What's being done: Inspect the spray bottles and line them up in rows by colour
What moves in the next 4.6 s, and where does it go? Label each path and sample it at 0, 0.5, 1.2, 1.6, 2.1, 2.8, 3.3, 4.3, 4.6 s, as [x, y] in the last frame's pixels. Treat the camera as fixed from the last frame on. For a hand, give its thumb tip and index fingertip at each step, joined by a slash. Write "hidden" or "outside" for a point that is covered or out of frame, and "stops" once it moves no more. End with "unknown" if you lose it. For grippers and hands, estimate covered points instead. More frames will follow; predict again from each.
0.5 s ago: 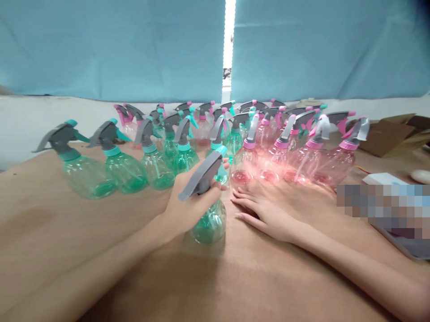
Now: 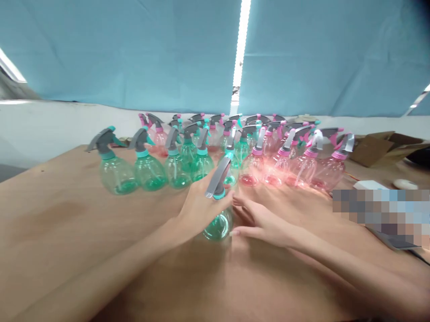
green spray bottle with grey trigger head: [218, 204] [82, 224] [81, 177] [81, 176] [76, 170] stops
green spray bottle with grey trigger head: [115, 166] [115, 166] [113, 175] [113, 174] [111, 200] [203, 222] [219, 206] stops
left hand: [228, 191]/[232, 169] [96, 205]/[92, 202] [79, 163]/[77, 161] [81, 164]/[74, 160] [86, 211]/[75, 192] [212, 196]/[221, 183] [227, 185]/[234, 175] [227, 189]/[229, 188] [227, 185]/[233, 175]
right hand: [232, 233]/[223, 195] [128, 226]/[132, 203] [95, 181]/[112, 161] [95, 179]/[119, 168] [95, 213]/[117, 187] [204, 249]/[207, 206] [239, 224]/[230, 202] [240, 220]/[231, 201] [240, 219]/[231, 201]

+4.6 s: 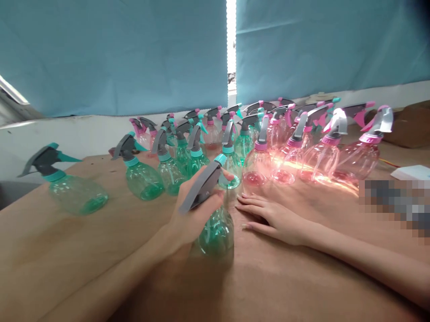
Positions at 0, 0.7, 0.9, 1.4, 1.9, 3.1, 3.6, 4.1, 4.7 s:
left hand: [222, 194]/[229, 181] [224, 192]/[230, 175] [222, 192]/[228, 175] [223, 192]/[229, 174] [224, 195]/[231, 173] [222, 198]/[231, 178] [227, 193]/[232, 174] [223, 193]/[230, 172] [223, 195]/[232, 176]

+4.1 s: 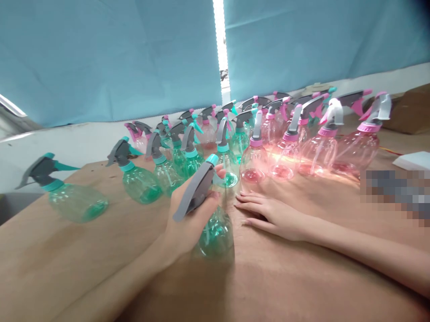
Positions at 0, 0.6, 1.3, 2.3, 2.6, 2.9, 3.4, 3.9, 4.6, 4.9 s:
left hand: [217, 194]/[223, 172] [217, 195]/[225, 175] [224, 199]/[228, 175] [220, 203]/[220, 196] [221, 202]/[230, 181] [224, 203]/[228, 168] [225, 196]/[232, 168] [221, 198]/[226, 170] [220, 198]/[222, 167] [220, 199]/[224, 183]

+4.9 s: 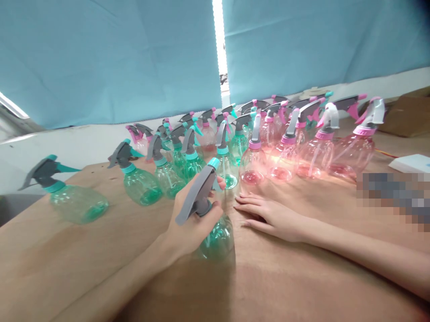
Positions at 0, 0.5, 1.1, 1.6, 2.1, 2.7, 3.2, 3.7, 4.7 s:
left hand: [219, 201]/[223, 185] [219, 206]/[221, 194] [223, 203]/[226, 176] [223, 201]/[227, 171] [223, 204]/[228, 171] [225, 201]/[231, 174] [224, 198]/[231, 174] [221, 208]/[228, 192] [233, 202]/[220, 168]

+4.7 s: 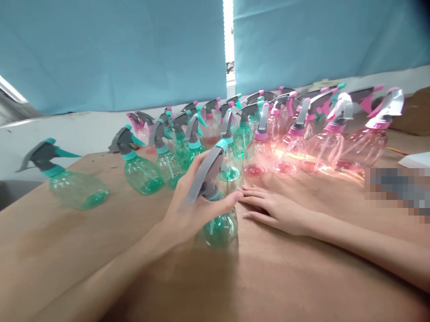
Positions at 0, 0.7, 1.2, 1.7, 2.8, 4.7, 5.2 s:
green spray bottle with grey trigger head: [217, 207] [172, 219] [94, 202] [103, 187] [107, 174] stops
green spray bottle with grey trigger head: [138, 166] [138, 166] [138, 166] [138, 176] [134, 194] hidden [213, 209]
left hand: [237, 190]/[225, 156] [181, 224]/[174, 197] [94, 197]/[92, 186] [105, 183]/[100, 174] [88, 221]/[85, 201] unknown
right hand: [247, 217]/[235, 199] [224, 204]/[219, 196] [124, 195]/[135, 171] [118, 183]/[139, 161] [116, 205]/[135, 190] [241, 229]/[231, 194] [241, 224]/[231, 194]

